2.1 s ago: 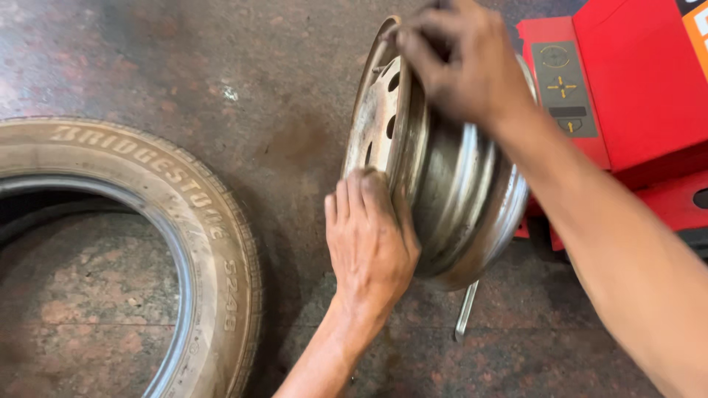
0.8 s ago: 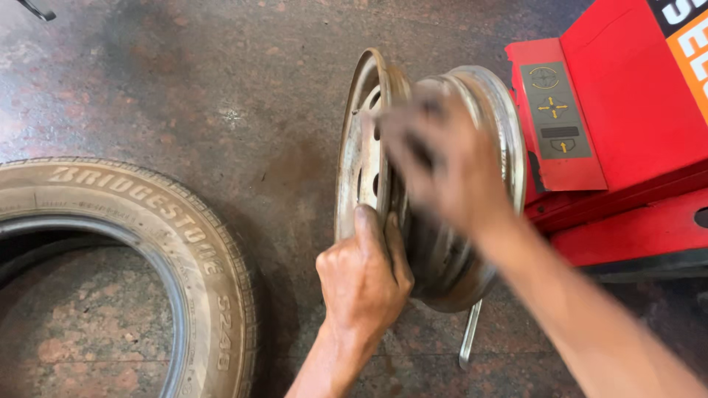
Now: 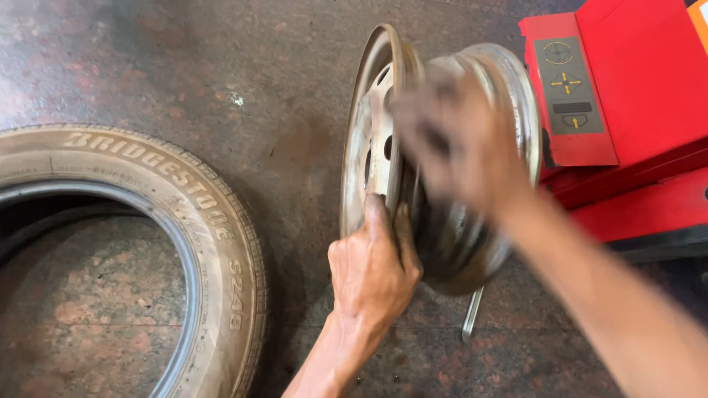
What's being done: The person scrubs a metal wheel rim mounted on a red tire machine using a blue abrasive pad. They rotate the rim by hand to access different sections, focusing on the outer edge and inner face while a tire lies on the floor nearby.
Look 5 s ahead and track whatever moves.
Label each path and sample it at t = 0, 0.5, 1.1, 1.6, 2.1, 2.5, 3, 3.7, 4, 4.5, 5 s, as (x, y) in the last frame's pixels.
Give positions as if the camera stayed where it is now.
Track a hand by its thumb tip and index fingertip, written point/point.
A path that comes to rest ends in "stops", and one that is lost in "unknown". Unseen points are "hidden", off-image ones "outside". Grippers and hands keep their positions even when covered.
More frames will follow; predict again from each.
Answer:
steel wheel rim: (440, 160) (441, 161) (434, 145) (439, 173) (437, 178) (437, 180) (437, 187) (434, 183) (432, 180) stops
blue and maroon abrasive pad: (385, 106) hidden hidden (440, 23) (436, 23) (381, 76) (370, 67) (373, 79) (370, 73) (389, 90) (374, 44)
left hand: (403, 213)/(382, 211) (410, 201)/(391, 199) (400, 208)/(381, 209) (407, 241)/(389, 189) (412, 146)/(394, 81) (401, 260)/(381, 229) (420, 227)/(403, 227) (419, 225)/(405, 226) (417, 220)/(400, 213) (416, 208)/(397, 193) (411, 234)/(382, 181)
right hand: (402, 100)/(398, 101) (401, 108)/(393, 103) (390, 70)/(388, 66) outside/(422, 15) outside/(438, 10) (383, 49)/(381, 67) (363, 42)/(373, 50) (365, 60)/(408, 74) (366, 64)/(407, 76) (368, 65)/(405, 67) (357, 32)/(382, 45)

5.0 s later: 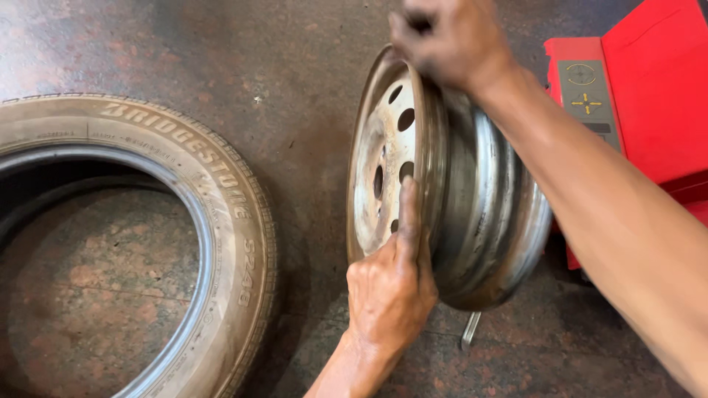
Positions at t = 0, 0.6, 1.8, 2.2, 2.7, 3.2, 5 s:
steel wheel rim: (448, 177) (456, 210) (459, 203) (457, 196) (456, 168) (457, 169) (449, 151)
blue and maroon abrasive pad: (405, 46) (412, 119) (408, 72) (416, 137) (410, 143) (404, 149) hidden
left hand: (422, 233)/(400, 177) (419, 208)/(387, 166) (430, 217)/(375, 172) (455, 258)/(366, 189) (484, 222)/(349, 140) (479, 225)/(362, 137) (423, 206)/(390, 201)
right hand: (389, 33)/(412, 48) (413, 82)/(452, 100) (398, 50)/(412, 63) (404, 116)/(451, 127) (397, 58)/(434, 80) (403, 91)/(435, 102) unknown

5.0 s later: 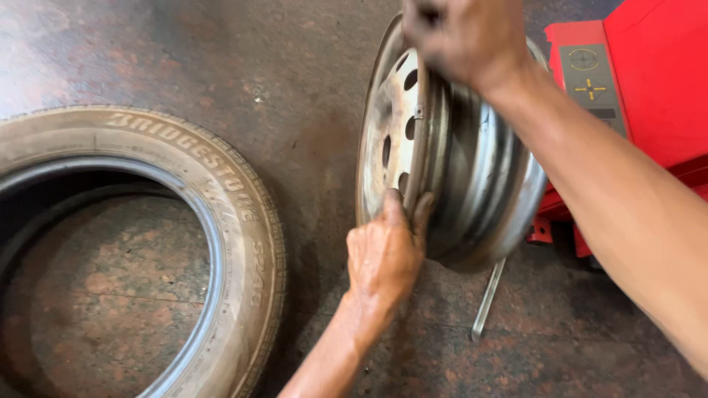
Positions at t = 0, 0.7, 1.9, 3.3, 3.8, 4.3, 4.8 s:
steel wheel rim: (451, 144) (459, 169) (457, 158) (448, 133) (448, 137) (451, 134) (451, 131)
blue and maroon abrasive pad: hidden hidden hidden hidden (399, 42) (408, 108) (412, 83)
left hand: (428, 200)/(394, 196) (422, 194)/(411, 135) (420, 159)/(411, 102) (418, 95)/(404, 55) (431, 165)/(391, 131) (429, 172)/(403, 136) (424, 179)/(403, 154)

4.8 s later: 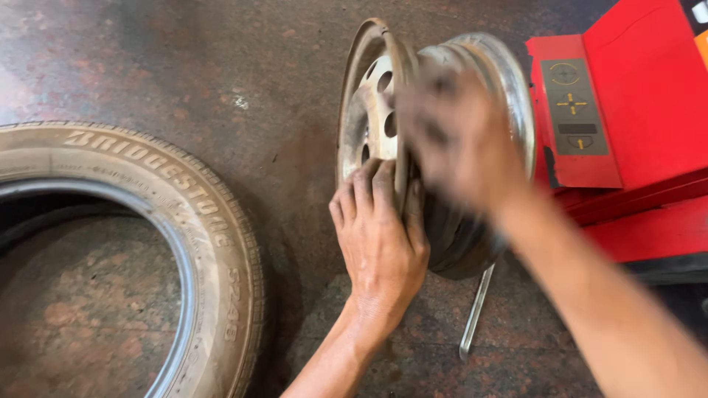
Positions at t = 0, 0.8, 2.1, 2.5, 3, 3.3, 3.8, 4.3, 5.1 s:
steel wheel rim: (435, 150) (434, 177) (428, 173) (426, 159) (426, 150) (421, 154) (426, 163) (424, 160) (429, 205)
blue and maroon abrasive pad: (394, 102) (382, 102) (382, 120) (375, 48) (372, 42) (370, 39) (380, 117) (371, 30) (382, 89)
left hand: (408, 199)/(386, 173) (404, 234)/(388, 245) (404, 216)/(380, 206) (403, 188)/(383, 185) (400, 171)/(379, 155) (402, 180)/(384, 170) (402, 207)/(385, 203) (381, 263)/(367, 263) (392, 258)/(379, 271)
right hand: (395, 112)/(386, 97) (386, 116)/(371, 98) (386, 148)/(373, 130) (385, 79)/(373, 64) (385, 83)/(381, 68) (381, 68)/(376, 58) (394, 94)/(388, 89) (367, 40)/(365, 46) (391, 106)/(385, 98)

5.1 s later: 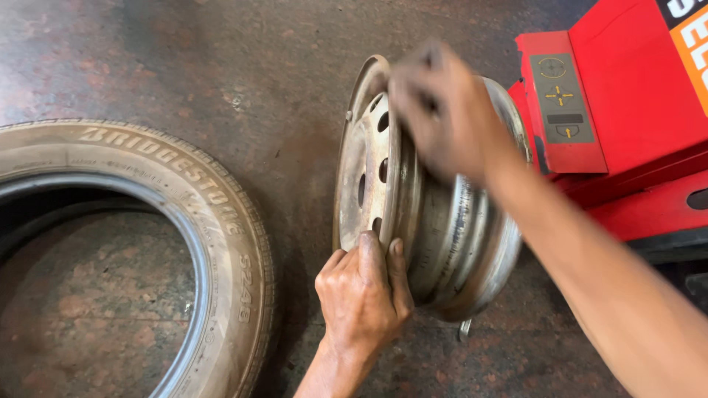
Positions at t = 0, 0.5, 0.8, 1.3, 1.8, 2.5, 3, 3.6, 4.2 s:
steel wheel rim: (429, 190) (428, 169) (427, 159) (423, 148) (430, 181) (432, 168) (431, 162) (428, 155) (435, 178)
blue and maroon abrasive pad: (383, 82) (378, 169) (380, 152) (389, 46) (389, 63) hidden hidden (383, 44) (395, 81)
left hand: (395, 240)/(383, 253) (404, 201)/(389, 204) (404, 182)/(384, 171) (395, 204)/(375, 197) (397, 228)/(381, 236) (401, 204)/(382, 203) (400, 187)/(385, 189) (384, 219)/(372, 221) (404, 223)/(387, 238)
right hand: (391, 97)/(385, 90) (396, 146)/(387, 135) (401, 145)/(393, 130) (392, 64)/(387, 52) (397, 85)/(390, 76) (396, 96)/(388, 88) (399, 109)/(390, 98) (391, 57)/(388, 50) (409, 111)/(392, 97)

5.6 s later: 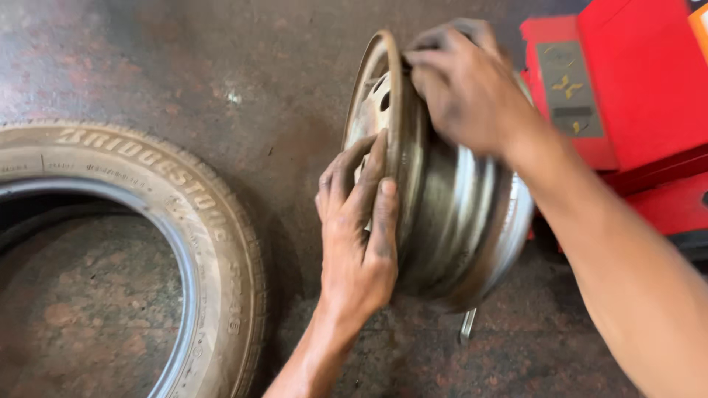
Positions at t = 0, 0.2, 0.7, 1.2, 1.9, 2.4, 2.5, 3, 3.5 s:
steel wheel rim: (438, 175) (436, 170) (438, 189) (437, 192) (433, 163) (432, 176) (436, 178) (437, 171) (431, 146)
blue and maroon abrasive pad: hidden hidden (474, 138) hidden hidden (457, 121) (444, 108) (387, 50) hidden
left hand: (388, 189)/(382, 143) (389, 178)/(381, 132) (393, 248)/(383, 199) (400, 263)/(388, 213) (392, 199)/(377, 154) (398, 224)/(383, 173) (399, 228)/(385, 178) (400, 213)/(388, 168) (384, 130)/(377, 93)
right hand: (416, 92)/(403, 70) (407, 150)/(401, 105) (412, 163)/(408, 119) (406, 102)/(409, 104) (404, 139)/(396, 105) (407, 142)/(416, 113) (402, 117)/(411, 97) (392, 53)/(383, 63) (410, 165)/(400, 112)

